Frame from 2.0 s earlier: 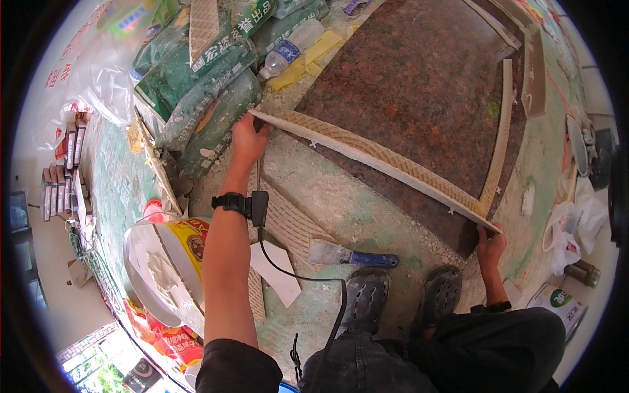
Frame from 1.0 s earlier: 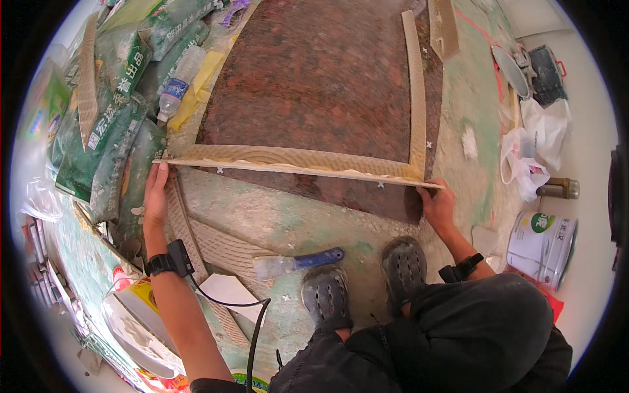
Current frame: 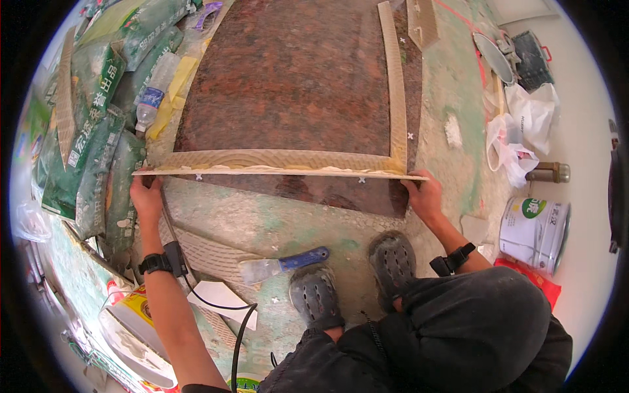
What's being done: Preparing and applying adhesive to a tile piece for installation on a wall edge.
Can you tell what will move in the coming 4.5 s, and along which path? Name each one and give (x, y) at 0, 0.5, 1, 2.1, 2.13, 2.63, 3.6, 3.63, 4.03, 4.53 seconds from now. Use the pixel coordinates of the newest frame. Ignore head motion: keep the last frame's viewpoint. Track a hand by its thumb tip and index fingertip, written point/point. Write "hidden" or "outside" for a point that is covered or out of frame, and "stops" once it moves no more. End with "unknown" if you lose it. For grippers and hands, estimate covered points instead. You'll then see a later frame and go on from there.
long narrow tile strip with adhesive: (280, 172) (282, 173) (290, 174) (321, 177) (322, 177) (312, 179) (319, 174) stops
left hand: (158, 176)/(152, 168) (157, 178)/(150, 168) (210, 198)/(195, 158) (260, 180)/(268, 168) (265, 180)/(274, 166) (277, 185)/(287, 138) (285, 177)/(301, 166) (285, 177)/(301, 166) (288, 179)/(298, 172) (264, 178)/(271, 165)

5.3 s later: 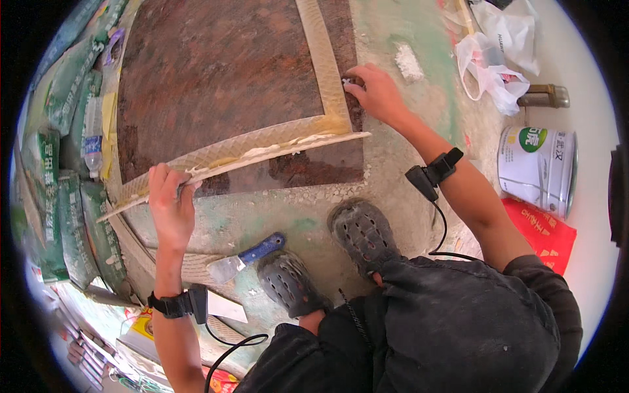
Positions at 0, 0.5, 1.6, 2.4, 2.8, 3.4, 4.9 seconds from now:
white cross tile spacer: (346, 82) hidden (291, 153) stops
right hand: (349, 85)/(351, 73) (384, 82)/(385, 74) (311, 162)/(302, 152) stops

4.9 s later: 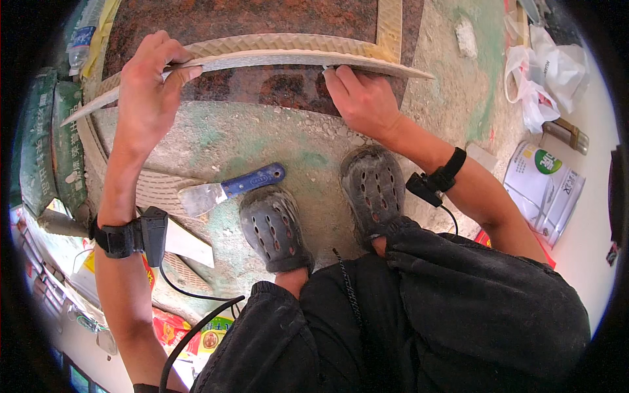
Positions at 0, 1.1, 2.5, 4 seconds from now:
long narrow tile strip with adhesive: (254, 59) (253, 61) (253, 60) (247, 87)
white cross tile spacer: (326, 68) (320, 65) (311, 70) hidden
left hand: (190, 68)/(180, 59) (190, 71)/(180, 62) (190, 71)/(181, 62) (184, 88)/(180, 71)
right hand: (336, 94)/(331, 75) (336, 86)/(335, 78) (331, 79)/(335, 72) (403, 114)/(409, 114)

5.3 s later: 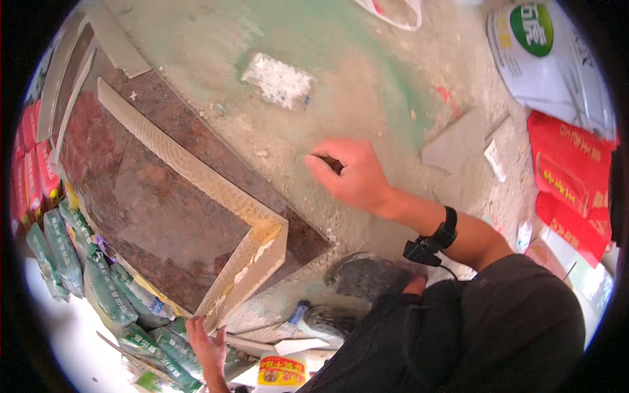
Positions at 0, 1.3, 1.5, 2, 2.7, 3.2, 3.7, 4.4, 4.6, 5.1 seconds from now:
long narrow tile strip with adhesive: (251, 280) (250, 268) (239, 272) (239, 272) (239, 272) (210, 260) (209, 238) stops
white cross tile spacer: hidden hidden (303, 65) (227, 217) (191, 366) (202, 329) (212, 301) (211, 298) (210, 295) hidden
left hand: (224, 331)/(205, 319) (210, 352)/(197, 349) (208, 359)/(193, 356) outside (194, 370)/(191, 362) (222, 320)/(225, 316) (213, 305)/(216, 298) (213, 301)/(216, 296) stops
right hand: (311, 160)/(315, 159) (302, 78)/(298, 39) (301, 77)/(298, 53) (292, 40)/(283, 34) (191, 371)/(191, 366) (199, 335)/(188, 322) (204, 314)/(195, 303) (204, 314)/(194, 305) unknown

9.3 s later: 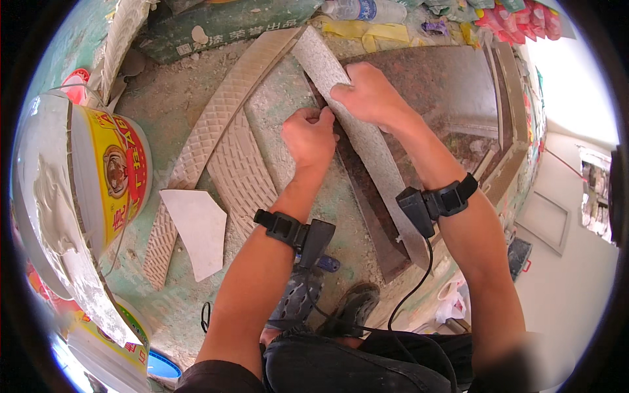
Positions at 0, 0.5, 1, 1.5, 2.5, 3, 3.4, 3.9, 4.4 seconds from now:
long narrow tile strip with adhesive: (369, 143) (369, 146) (368, 146) (365, 146) (357, 162) (363, 160) (367, 163) (364, 161) (339, 189)
left hand: (329, 109)/(325, 118) (328, 108)/(326, 117) (328, 108)/(324, 117) (283, 61)/(284, 39) (271, 66)/(282, 32) (271, 68)/(284, 33) (271, 73)/(282, 36) (269, 73)/(283, 38) (258, 51)/(265, 36)
right hand: (333, 91)/(347, 89) (336, 89)/(349, 88) (332, 93)/(345, 87) (331, 94)/(344, 89) (316, 112)/(324, 104) (321, 114)/(324, 110) (322, 114)/(327, 112) (326, 111)/(331, 108) (319, 100)/(321, 100)

